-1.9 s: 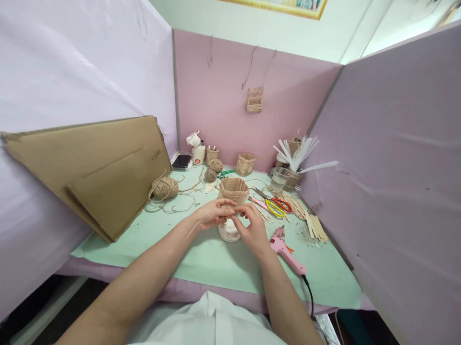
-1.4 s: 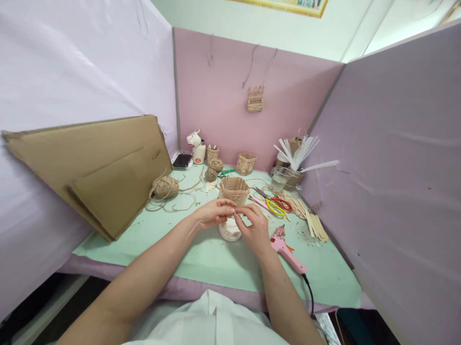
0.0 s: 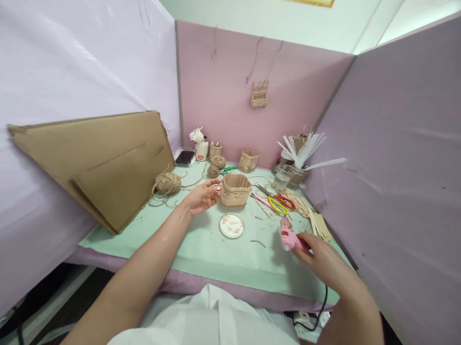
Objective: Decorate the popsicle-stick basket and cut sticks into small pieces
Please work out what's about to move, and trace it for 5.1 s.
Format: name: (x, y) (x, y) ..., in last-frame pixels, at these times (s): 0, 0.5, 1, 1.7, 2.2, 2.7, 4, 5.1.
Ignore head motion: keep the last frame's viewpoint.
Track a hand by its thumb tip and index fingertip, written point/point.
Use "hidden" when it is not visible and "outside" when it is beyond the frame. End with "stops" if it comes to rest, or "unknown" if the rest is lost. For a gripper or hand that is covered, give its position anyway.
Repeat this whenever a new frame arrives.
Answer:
pink hot glue gun: (290, 238) (269, 213) (255, 218) (254, 218) (255, 218) (255, 218) (288, 250) (288, 250)
small twine piece: (220, 188) (227, 193) (228, 196) (229, 197) (229, 197) (229, 197) (219, 183) (219, 185)
left hand: (219, 189)/(220, 182) (223, 194)/(224, 185) (226, 197)/(226, 188) (226, 198)/(227, 188) (227, 198)/(227, 189) (227, 198)/(227, 189) (221, 188)/(216, 179) (217, 187)/(218, 176)
right hand: (294, 245)/(298, 250) (267, 224)/(259, 220) (255, 230)/(248, 225) (255, 229)/(248, 225) (254, 229)/(247, 225) (255, 229)/(248, 224) (265, 198)/(259, 185) (240, 195)/(239, 194)

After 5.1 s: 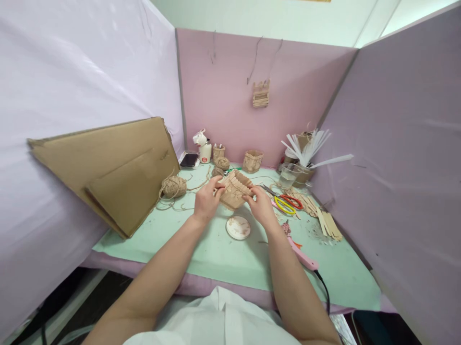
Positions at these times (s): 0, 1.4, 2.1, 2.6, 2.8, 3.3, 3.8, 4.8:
left hand: (223, 189)/(223, 177) (224, 189)/(223, 175) (220, 181)/(213, 174) (228, 188)/(223, 179) (228, 188)/(223, 179) (227, 186)/(223, 179) (232, 191)/(221, 176) (236, 207)/(227, 181)
right hand: (245, 195)/(245, 195) (244, 197)/(244, 196) (249, 195)/(247, 192) (248, 196)/(246, 196) (247, 196)/(246, 196) (249, 196)/(247, 195) (252, 194)/(249, 192) (260, 197)/(260, 182)

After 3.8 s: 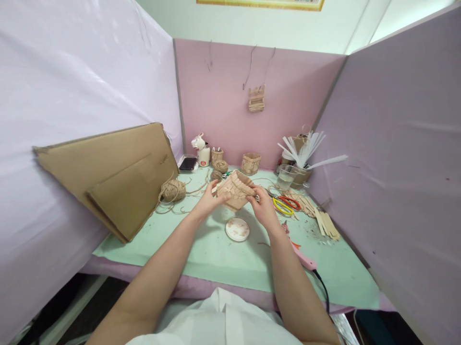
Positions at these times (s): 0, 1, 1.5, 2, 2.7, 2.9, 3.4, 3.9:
left hand: (230, 194)/(220, 179) (235, 210)/(226, 184) (232, 205)/(224, 182) unknown
right hand: (250, 196)/(248, 194) (259, 199)/(258, 184) (251, 203)/(248, 190) (251, 204)/(247, 193) (259, 194)/(258, 196) (263, 196)/(261, 197) (251, 199)/(255, 207) (250, 227)/(247, 232)

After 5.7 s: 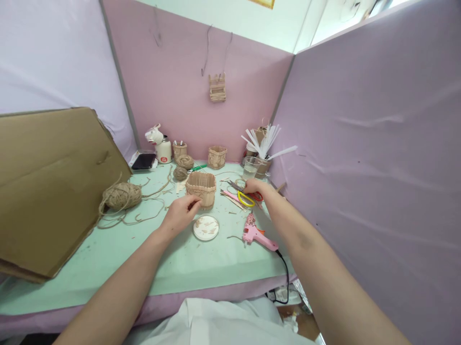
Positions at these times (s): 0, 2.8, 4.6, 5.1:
bunch of popsicle sticks: hidden (265, 172) (273, 188) (273, 185)
left hand: (200, 202)/(202, 205) (202, 206)/(203, 211) (205, 208)/(206, 214) (205, 210)/(209, 215)

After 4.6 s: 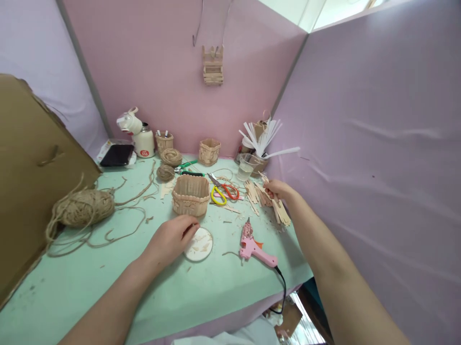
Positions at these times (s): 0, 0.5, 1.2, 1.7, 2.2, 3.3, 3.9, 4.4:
bunch of popsicle sticks: (268, 190) (268, 185) (269, 179) (206, 181) (141, 228) (134, 228) (139, 235) (206, 260)
left hand: (197, 226)/(198, 231) (197, 228)/(201, 232) (196, 230)/(200, 230) (191, 218)/(198, 207) (157, 213)/(169, 211) (153, 212)/(168, 202) (142, 212)/(153, 224) (211, 262)/(209, 267)

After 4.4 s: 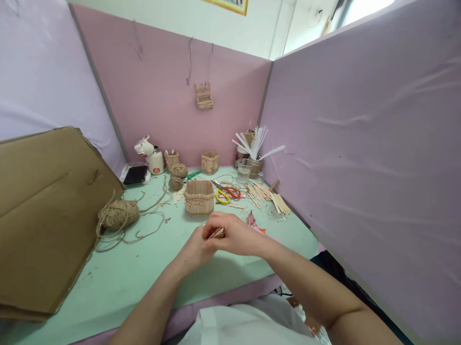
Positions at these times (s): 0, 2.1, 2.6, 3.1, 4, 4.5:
bunch of popsicle sticks: (216, 233) (246, 172) stops
left hand: (221, 238)/(220, 242) (190, 200)/(194, 195) (186, 196)/(189, 193) stops
right hand: (206, 243)/(208, 239) (250, 165)/(251, 164) (249, 167)/(251, 166) unknown

